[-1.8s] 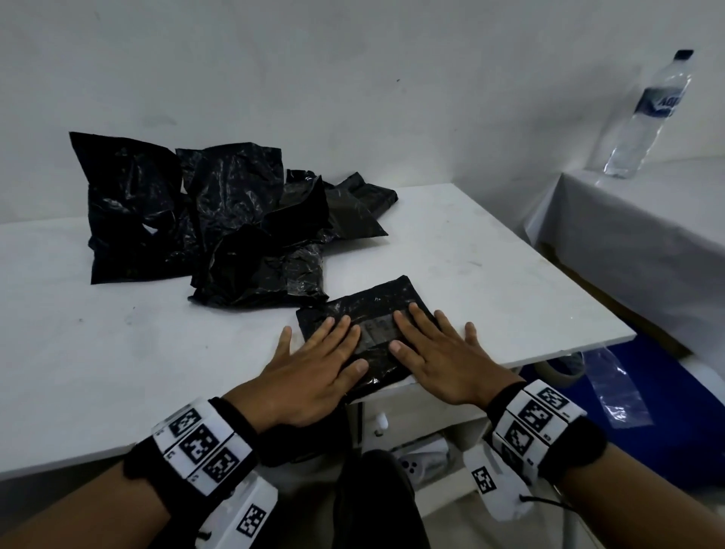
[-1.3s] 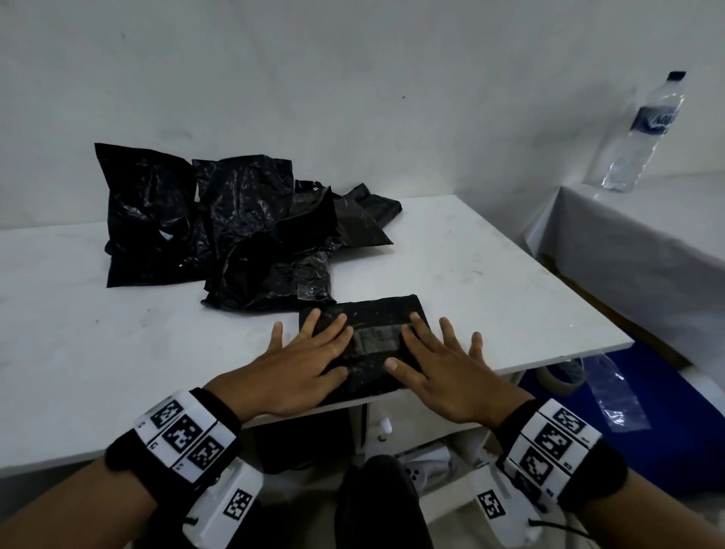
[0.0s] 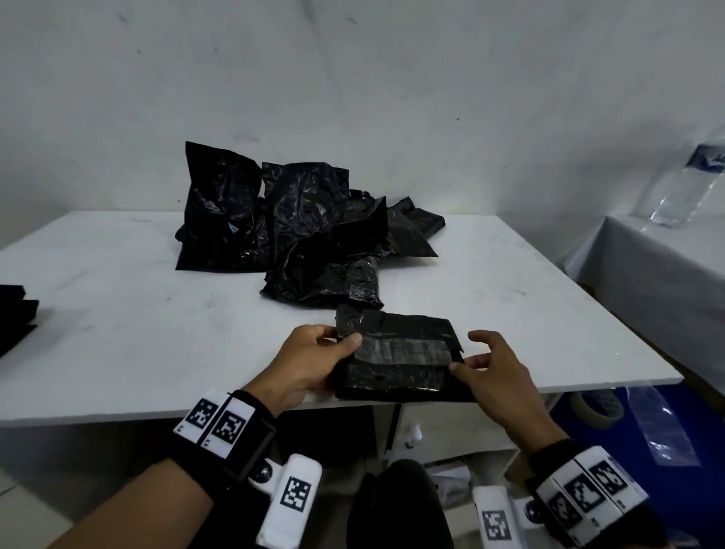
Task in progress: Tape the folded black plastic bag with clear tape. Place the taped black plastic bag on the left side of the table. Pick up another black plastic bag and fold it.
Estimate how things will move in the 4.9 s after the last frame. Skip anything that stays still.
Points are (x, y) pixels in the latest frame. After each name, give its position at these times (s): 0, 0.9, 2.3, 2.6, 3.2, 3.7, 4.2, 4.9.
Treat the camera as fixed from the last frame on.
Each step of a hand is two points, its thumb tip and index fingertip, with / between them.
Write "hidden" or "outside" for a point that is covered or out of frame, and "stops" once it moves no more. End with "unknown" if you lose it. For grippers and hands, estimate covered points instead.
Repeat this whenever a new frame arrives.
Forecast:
flat taped black plastic bag: (399, 357) (90, 333) outside outside outside stops
crinkled black plastic bag: (323, 275) (323, 275) (323, 275) (323, 275) (323, 275) (323, 275) (333, 282) (304, 313)
left hand: (359, 335)/(346, 335) outside outside outside outside (221, 261)/(218, 250) (299, 262)/(289, 253) (247, 272)/(249, 272)
right hand: (453, 362)/(464, 335) (169, 299)/(156, 307) outside outside outside/(23, 259) (256, 263)/(251, 272) (357, 271)/(381, 268) (334, 315)/(351, 300)

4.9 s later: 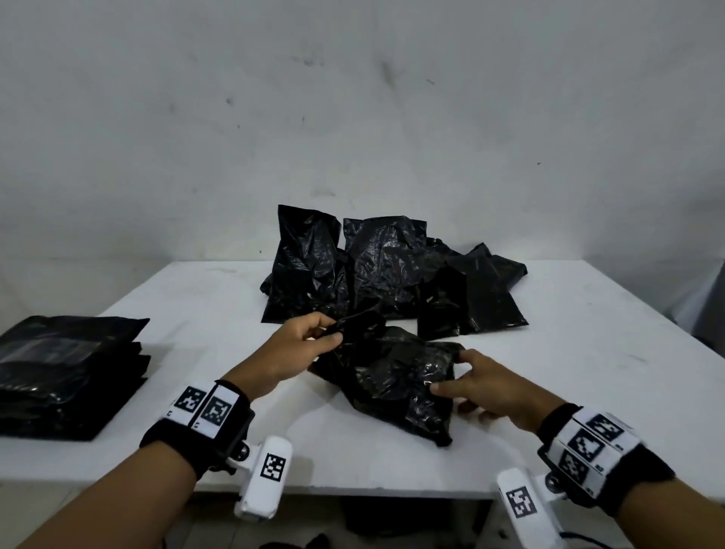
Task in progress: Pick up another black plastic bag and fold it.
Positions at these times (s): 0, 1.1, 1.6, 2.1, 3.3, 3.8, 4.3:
crinkled black plastic bag: (391, 376) (379, 357) (366, 346) (368, 349) (379, 339) (382, 332) (365, 330)
left hand: (340, 336)/(341, 336) (359, 366)/(342, 320) (337, 362)/(334, 320) (326, 336)/(328, 304) (305, 293)/(306, 302) (439, 269)/(432, 214) (396, 257)/(398, 249)
right hand: (430, 385)/(444, 366) (394, 285)/(406, 286) (414, 328)/(407, 299) (422, 295)/(437, 291) (442, 273)/(437, 264) (427, 258)/(433, 227) (422, 350)/(425, 335)

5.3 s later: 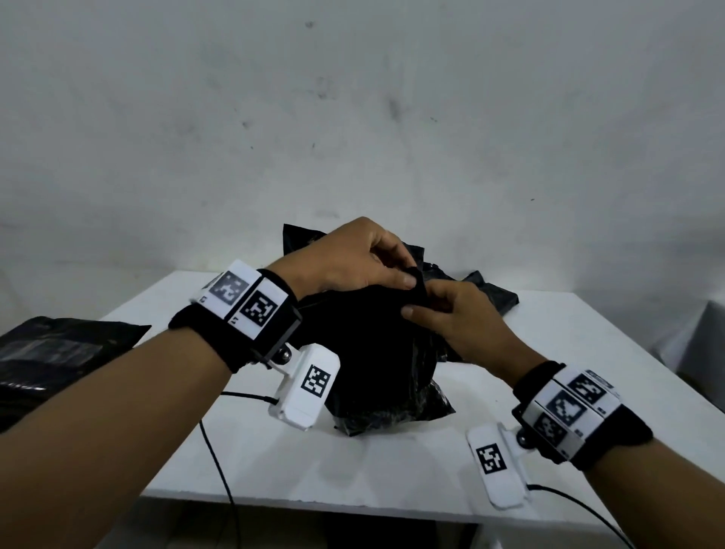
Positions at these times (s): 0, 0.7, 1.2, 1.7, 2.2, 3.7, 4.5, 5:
crinkled black plastic bag: (376, 353) (393, 354) (384, 367) (384, 368) (381, 368) (371, 386) (373, 391) (352, 385)
left hand: (416, 281)/(416, 269) (351, 360)/(350, 336) (339, 349)/(346, 338) (334, 345)/(341, 337) (320, 339)/(315, 346) (319, 362)/(312, 338) (378, 396)/(388, 351) (337, 366)/(345, 339)
right hand: (404, 310)/(407, 307) (435, 310)/(431, 302) (431, 347)/(426, 333) (424, 354)/(421, 346) (437, 344)/(433, 352) (435, 369)/(430, 342) (430, 369)/(429, 340) (423, 363)/(417, 364)

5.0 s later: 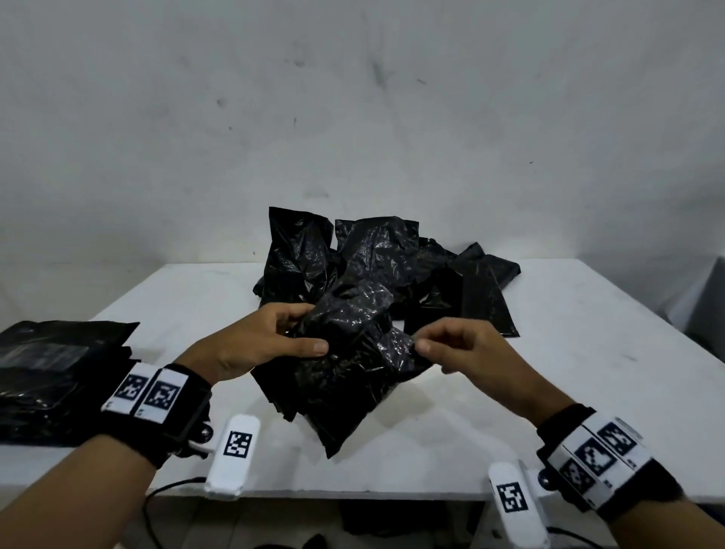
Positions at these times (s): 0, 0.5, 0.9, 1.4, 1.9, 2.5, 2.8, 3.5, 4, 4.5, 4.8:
crinkled black plastic bag: (346, 371) (339, 381) (340, 390) (358, 388) (365, 381) (368, 396) (367, 399) (375, 402) (375, 403) (374, 400) (404, 394)
left hand: (329, 353)/(337, 323) (315, 366)/(330, 337) (325, 374)/(337, 344) (341, 364)/(353, 333) (337, 397)/(350, 319) (346, 436)/(368, 314) (346, 442)/(376, 336) (355, 456)/(378, 335) (361, 462)/(388, 341) (356, 462)/(383, 340) (391, 449)/(412, 330)
right hand: (419, 343)/(414, 345) (392, 323)/(387, 323) (391, 303)/(382, 302) (380, 321)/(372, 312) (390, 303)/(371, 306) (379, 308)/(375, 296) (367, 304)/(365, 288) (365, 310)/(367, 307) (358, 298)/(368, 300) (371, 276)/(375, 283) (440, 295)/(441, 295)

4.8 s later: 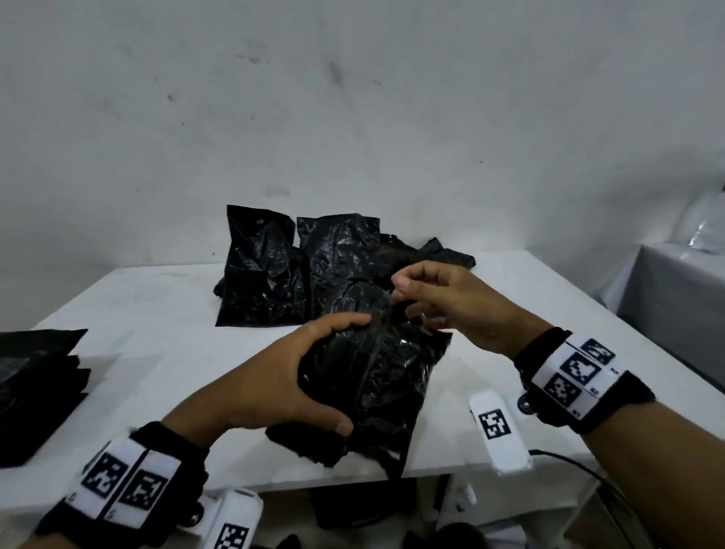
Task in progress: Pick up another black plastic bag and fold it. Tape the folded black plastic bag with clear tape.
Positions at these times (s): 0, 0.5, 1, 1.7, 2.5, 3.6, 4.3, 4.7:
crinkled black plastic bag: (365, 379) (409, 313) (470, 353) (597, 407) (592, 392) (488, 351) (477, 345) (480, 345)
strip of clear tape: hidden outside outside outside outside (565, 340) (537, 332) (539, 328)
left hand: (353, 431)/(371, 318) (422, 351)/(394, 257) (476, 392)/(457, 295) (597, 453)/(585, 348) (602, 448)/(573, 339) (515, 407)/(482, 302) (503, 403)/(477, 298) (515, 412)/(480, 299)
right hand: (396, 285)/(398, 285) (398, 384)/(441, 299) (601, 413)/(604, 407) outside outside (526, 381)/(528, 302) (498, 354)/(511, 296) (492, 351)/(520, 294)

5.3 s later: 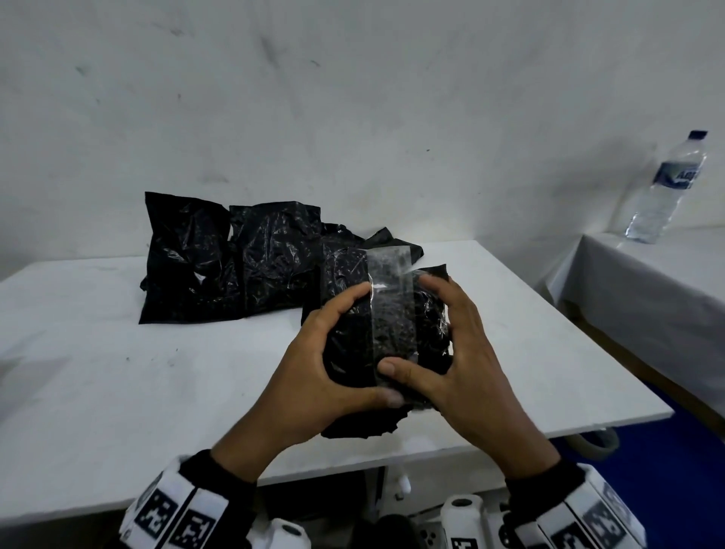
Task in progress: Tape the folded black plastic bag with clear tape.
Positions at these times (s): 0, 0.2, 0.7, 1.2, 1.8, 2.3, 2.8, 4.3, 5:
crinkled black plastic bag: (379, 340) (381, 340) (375, 347) (378, 366) (351, 372) (354, 345) (350, 354) (298, 367) (283, 385)
strip of clear tape: (393, 324) (396, 326) (383, 331) (384, 343) (357, 355) (357, 337) (350, 342) (295, 356) (282, 362)
left hand: (403, 408)/(371, 287) (396, 444)/(375, 289) (388, 382)/(365, 290) (380, 401)/(367, 298) (342, 379)/(334, 254) (350, 323)/(276, 276) (349, 335)/(267, 278) (267, 324)/(229, 280) (282, 376)/(236, 301)
right hand: (385, 367)/(422, 279) (385, 367)/(424, 277) (402, 380)/(433, 272) (397, 350)/(375, 292) (381, 350)/(372, 332) (385, 344)/(378, 325) (379, 306)/(411, 276) (311, 337)/(356, 281) (297, 354)/(336, 297)

